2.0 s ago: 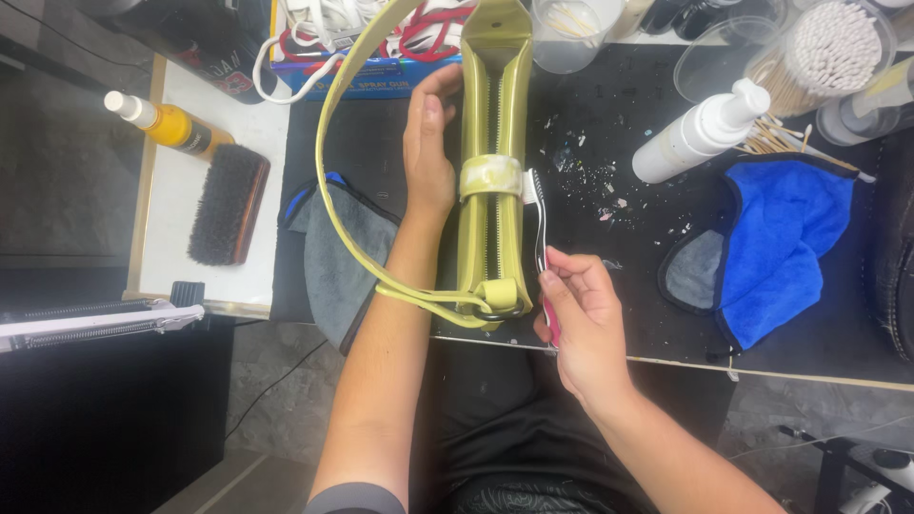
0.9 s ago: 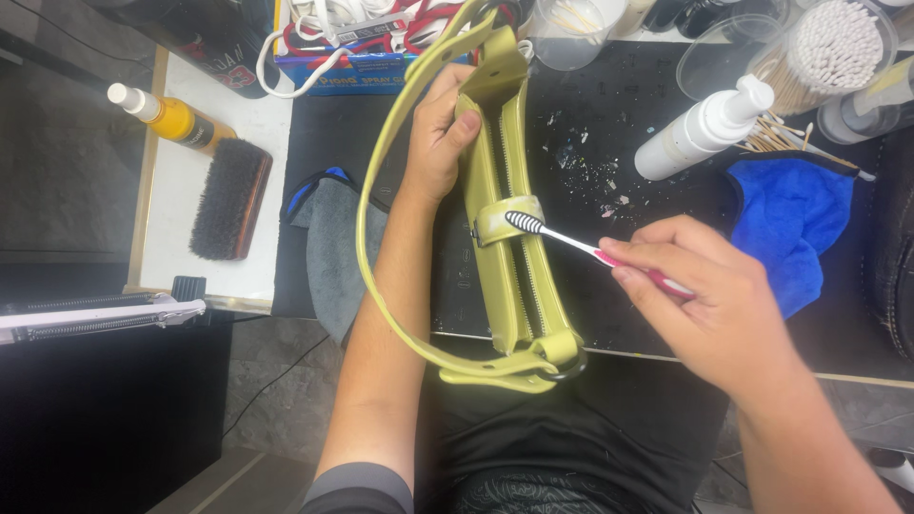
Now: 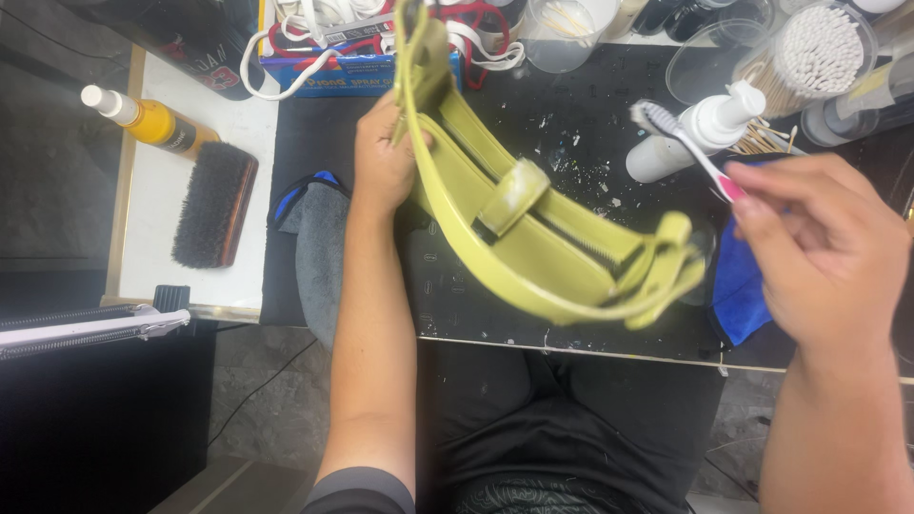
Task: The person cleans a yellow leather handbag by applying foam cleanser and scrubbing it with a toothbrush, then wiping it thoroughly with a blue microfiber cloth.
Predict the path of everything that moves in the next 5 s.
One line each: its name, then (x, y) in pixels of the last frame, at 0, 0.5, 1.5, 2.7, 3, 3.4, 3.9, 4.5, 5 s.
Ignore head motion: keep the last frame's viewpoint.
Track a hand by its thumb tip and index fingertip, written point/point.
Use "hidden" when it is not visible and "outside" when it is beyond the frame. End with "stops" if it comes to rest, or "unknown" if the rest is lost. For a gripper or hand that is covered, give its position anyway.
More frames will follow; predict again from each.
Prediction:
yellow leather handbag: (517, 207) (524, 177) (517, 169) (528, 170) (527, 170) (520, 175) (521, 179) (487, 212) (484, 221)
pink and white toothbrush: (714, 171) (595, 280) (605, 166) (578, 207) (589, 193) (601, 191) (649, 290) (583, 221) (562, 228)
left hand: (431, 130)/(424, 122) (425, 112)/(421, 79) (437, 106)/(426, 69) (438, 106)/(426, 69) (437, 106)/(426, 72) (432, 110)/(425, 77) (416, 123)/(424, 65) (343, 160)/(397, 91) (333, 164)/(394, 99)
right hand: (741, 208)/(742, 180) (626, 300)/(630, 281) (621, 191)/(613, 161) (608, 228)/(605, 216) (615, 213)/(609, 192) (614, 204)/(612, 175) (707, 318)/(684, 283) (625, 241)/(608, 217) (590, 244)/(575, 223)

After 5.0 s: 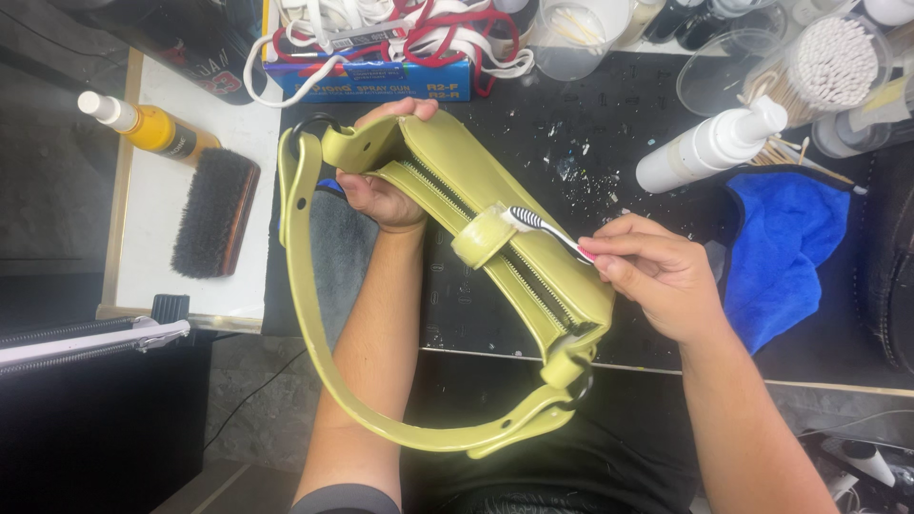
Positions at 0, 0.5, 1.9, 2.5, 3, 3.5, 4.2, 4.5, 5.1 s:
yellow leather handbag: (493, 236) (495, 231) (474, 248) (480, 245) (478, 256) (508, 216) (483, 203) (515, 189) (499, 195)
pink and white toothbrush: (574, 246) (584, 222) (649, 242) stops
blue and grey microfiber cloth: (778, 250) (778, 250) (771, 282) (532, 234) (483, 229) (704, 364) (492, 227) (489, 227) (500, 190)
left hand: (337, 176)/(401, 107) (333, 176)/(399, 108) (341, 132)/(426, 104) (389, 137)/(457, 99) (398, 134)/(463, 96) (383, 120)/(392, 78) (391, 173)/(387, 128) (390, 164)/(380, 126) (375, 177)/(382, 126)
right hand: (601, 261)/(586, 238) (615, 242)/(598, 217) (786, 328)/(812, 301) (560, 275)/(541, 235) (564, 268)/(542, 272) (747, 337)/(746, 313) (510, 215)/(510, 169) (498, 248)/(491, 233) (487, 221)/(499, 176)

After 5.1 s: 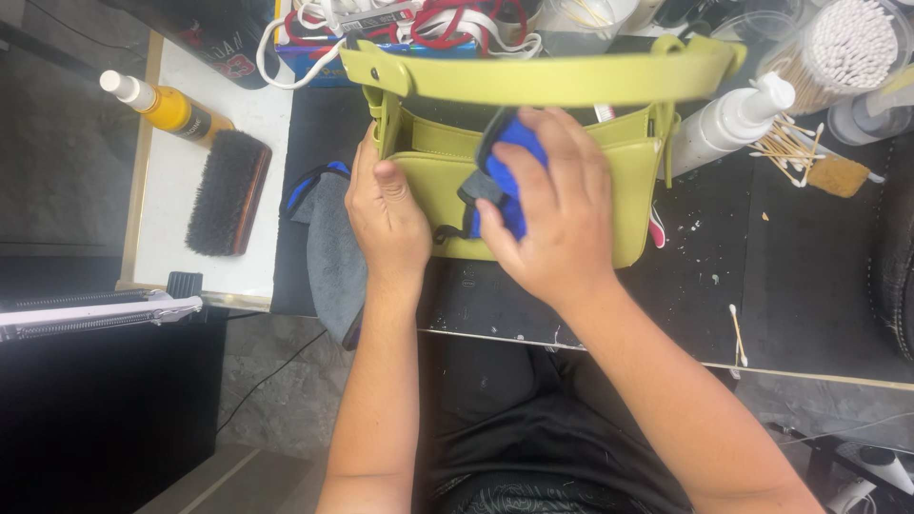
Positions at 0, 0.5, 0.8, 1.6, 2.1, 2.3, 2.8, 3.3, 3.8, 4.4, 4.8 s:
yellow leather handbag: (507, 178) (526, 179) (523, 191) (522, 196) (520, 194) (525, 209) (512, 247) (542, 266) (528, 269) (538, 158) (504, 118)
blue and grey microfiber cloth: (507, 171) (490, 183) (462, 230) (658, 300) (752, 270) (760, 271) (763, 278) (770, 283) (803, 287) stops
left hand: (385, 159)/(394, 112) (376, 162)/(395, 112) (372, 169)/(391, 110) (382, 158)/(384, 104) (417, 159)/(388, 116) (420, 185)/(379, 135) (418, 249)/(332, 223) (670, 345)/(665, 304) (688, 261)/(667, 205) (347, 213)/(377, 131) (464, 149)/(459, 83)
right hand: (496, 207)/(508, 160) (439, 227)/(426, 202) (432, 287)/(423, 272) (664, 295)/(732, 293) (728, 285)/(770, 254) (730, 284)/(772, 253) (736, 289)/(779, 257) (748, 291)/(792, 255) (642, 323)/(733, 274) (593, 232)/(694, 84) (580, 204)/(694, 72)

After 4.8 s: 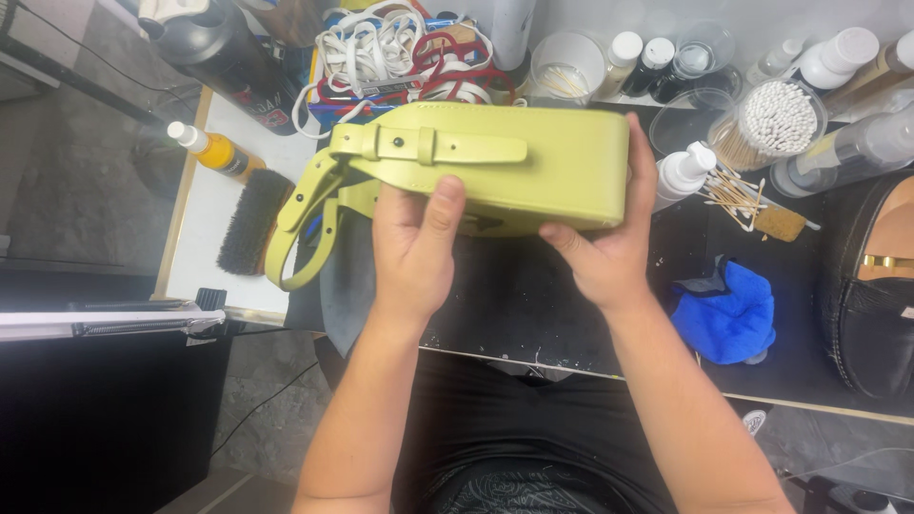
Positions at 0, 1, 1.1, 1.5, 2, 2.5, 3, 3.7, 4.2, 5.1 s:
yellow leather handbag: (486, 164) (486, 218) (473, 207) (481, 183) (514, 219) (495, 192) (491, 188) (484, 188) (474, 191) (498, 165)
white foam pump bottle: (680, 174) (680, 174) (680, 174) (672, 166) (651, 274) (639, 271) (618, 274) (612, 252) (611, 215) (584, 280)
left hand: (454, 185)/(452, 139) (529, 228)/(500, 179) (514, 213)/(486, 171) (505, 166)/(498, 146) (562, 299)/(536, 249) (573, 284)/(567, 253) (560, 276)/(555, 262) (541, 295)/(550, 252) (502, 303)/(525, 254) (499, 280)/(572, 213)
right hand: (544, 231)/(629, 136) (615, 275)/(657, 247) (633, 247)/(705, 220) (635, 186)/(687, 148) (621, 294)/(711, 206) (608, 285)/(661, 221) (586, 300)/(621, 230) (587, 283)/(610, 212) (586, 239)/(611, 176) (562, 297)/(579, 245)

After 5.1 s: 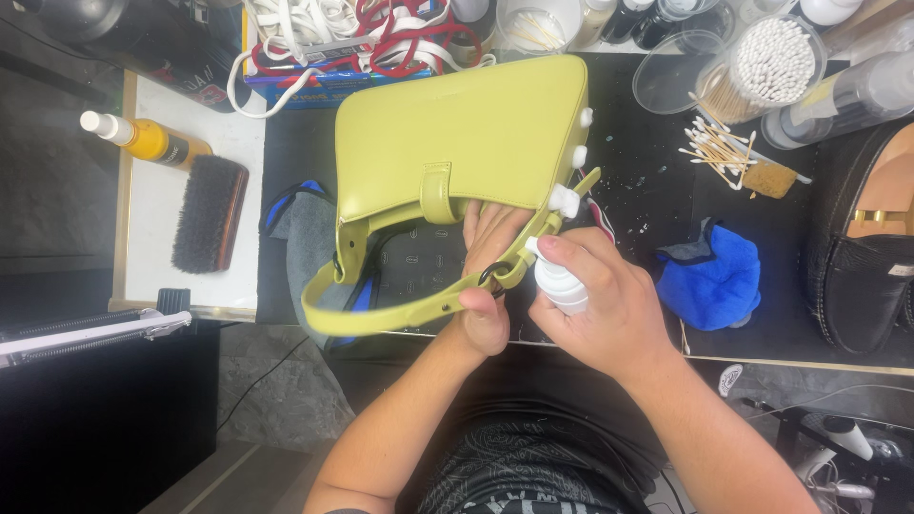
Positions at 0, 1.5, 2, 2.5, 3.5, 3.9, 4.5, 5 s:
yellow leather handbag: (457, 150) (446, 167) (428, 165) (417, 145) (421, 162) (412, 151) (405, 157) (401, 157)
pink and white toothbrush: (598, 217) (598, 217) (598, 217) (598, 217) (588, 176) (534, 229) (519, 252) (561, 186)
white foam pump bottle: (560, 278) (620, 168) (676, 134) stops
left hand: (462, 294)/(546, 196) (418, 324)/(513, 236) (488, 322)/(464, 231) (460, 231)/(444, 201) (465, 244)/(455, 221) (456, 243)/(438, 215) stops
right hand: (540, 287)/(553, 239) (590, 197)/(616, 112) (639, 148)/(770, 71) (652, 174)/(721, 151) (588, 202)/(572, 207) (548, 235)/(536, 238) (532, 249)/(512, 262) (564, 198)/(546, 207)

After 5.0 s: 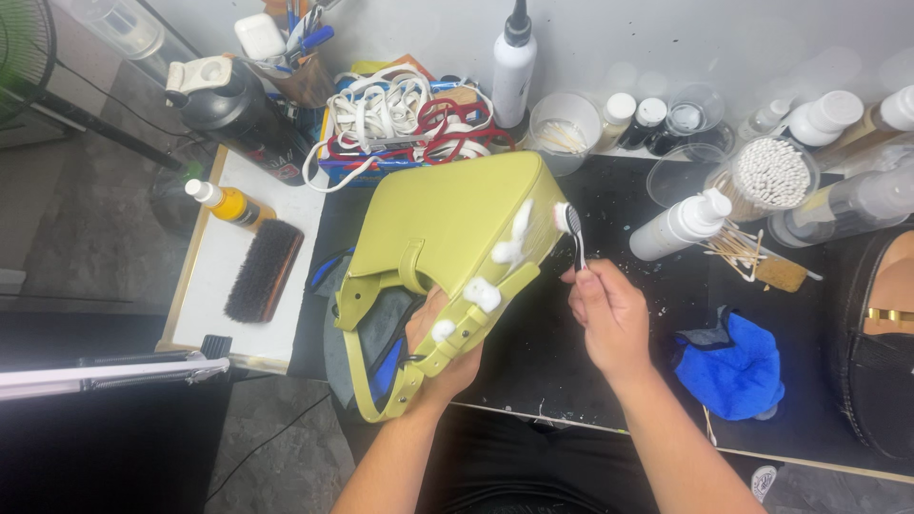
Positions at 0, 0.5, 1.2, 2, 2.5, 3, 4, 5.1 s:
yellow leather handbag: (450, 231) (460, 245) (470, 239) (472, 227) (473, 224) (473, 208) (479, 214) (476, 222)
pink and white toothbrush: (580, 254) (571, 266) (603, 289) (553, 340) (567, 314) (541, 329) (572, 311) (580, 276)
left hand: (486, 307)/(471, 278) (495, 316)/(488, 294) (504, 312)/(505, 294) (529, 302)/(528, 280) (504, 325)/(515, 281) (451, 360)/(509, 256) (460, 354)/(526, 263) (421, 381)/(492, 275)
right hand: (582, 274)/(566, 281) (590, 278)/(581, 279) (619, 307)/(620, 297) (571, 349)/(571, 339) (569, 330)/(553, 330) (549, 334)/(540, 328) (580, 328)/(580, 320) (580, 291)/(561, 302)

